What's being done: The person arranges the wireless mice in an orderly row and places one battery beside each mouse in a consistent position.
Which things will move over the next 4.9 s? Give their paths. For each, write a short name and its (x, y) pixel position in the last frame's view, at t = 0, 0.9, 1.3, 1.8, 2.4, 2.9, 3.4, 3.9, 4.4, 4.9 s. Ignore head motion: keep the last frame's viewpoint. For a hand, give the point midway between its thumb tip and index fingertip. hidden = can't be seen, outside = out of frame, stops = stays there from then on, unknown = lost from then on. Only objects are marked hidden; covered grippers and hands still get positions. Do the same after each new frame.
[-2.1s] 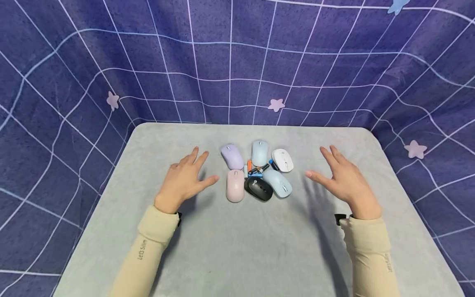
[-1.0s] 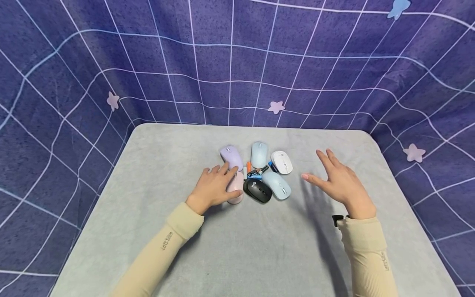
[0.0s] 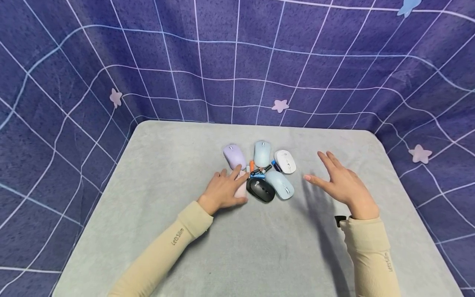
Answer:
pink mouse: (240, 188) (241, 189) (241, 189) (238, 189) (222, 175) (209, 165) (205, 162) (203, 159) stops
left hand: (243, 186) (242, 187) (242, 189) (239, 189) (223, 176) (209, 163) (205, 161) (203, 158) stops
right hand: (308, 164) (309, 165) (310, 167) (310, 166) (307, 167) (308, 169) (308, 170) stops

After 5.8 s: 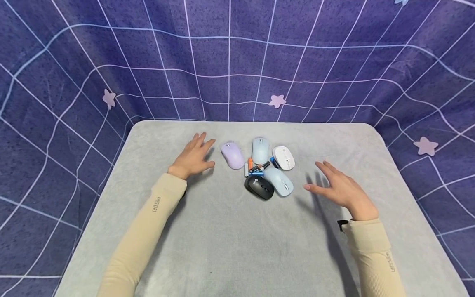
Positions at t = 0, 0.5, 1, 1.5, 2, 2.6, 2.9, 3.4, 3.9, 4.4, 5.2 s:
black mouse: (259, 187) (259, 187) (259, 187) (259, 187) (259, 187) (259, 187) (259, 187) (259, 187) (259, 187) (262, 189) (258, 197)
left hand: (208, 151) (230, 149) (241, 151) (239, 155) (235, 160) (233, 161) (233, 161) (242, 158) (256, 180) (259, 192) (257, 201)

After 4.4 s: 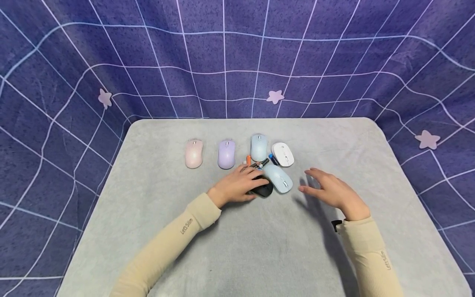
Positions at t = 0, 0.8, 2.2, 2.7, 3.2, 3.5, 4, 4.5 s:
black mouse: (260, 186) (256, 195) (194, 178) (186, 184) (191, 188) (193, 190) stops
left hand: (257, 190) (255, 199) (194, 179) (186, 185) (189, 190) (192, 190) stops

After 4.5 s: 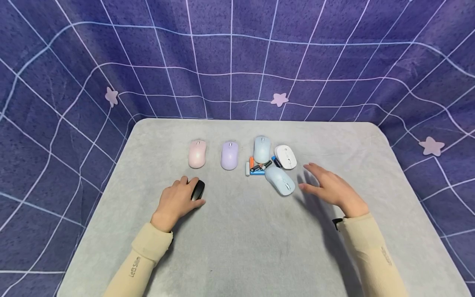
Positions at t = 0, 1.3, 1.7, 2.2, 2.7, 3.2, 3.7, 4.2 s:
light blue mouse: (280, 181) (280, 181) (284, 186) (282, 188) (284, 186) (274, 181) (239, 182) (232, 197)
left hand: (195, 192) (277, 188) (282, 192) (285, 195) (284, 196) (277, 184) (239, 181) (235, 189)

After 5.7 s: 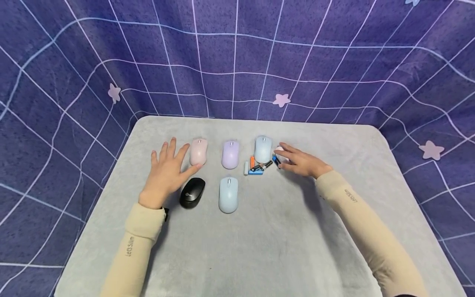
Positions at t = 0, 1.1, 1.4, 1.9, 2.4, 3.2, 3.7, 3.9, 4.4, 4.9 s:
white mouse: (281, 155) (291, 162) (291, 166) (291, 167) (284, 177) (264, 197) (268, 201) stops
left hand: (189, 154) (177, 158) (178, 159) unknown
right hand: (273, 159) (286, 165) (285, 166) (283, 166) (276, 173) (257, 196) (264, 179) (270, 166) stops

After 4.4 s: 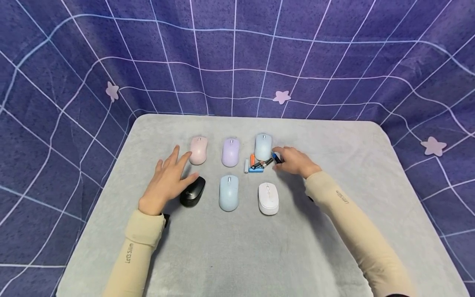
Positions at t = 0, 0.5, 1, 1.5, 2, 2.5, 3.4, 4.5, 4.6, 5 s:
black battery with silver markings: (269, 162) (269, 162) (269, 162) (269, 162) (269, 162) (268, 161) (268, 162) (282, 175) (282, 177) (280, 187)
right hand: (268, 160) (269, 162) (270, 155) (268, 152) (270, 150) (265, 162) (262, 166) (278, 177) (278, 180) (277, 190)

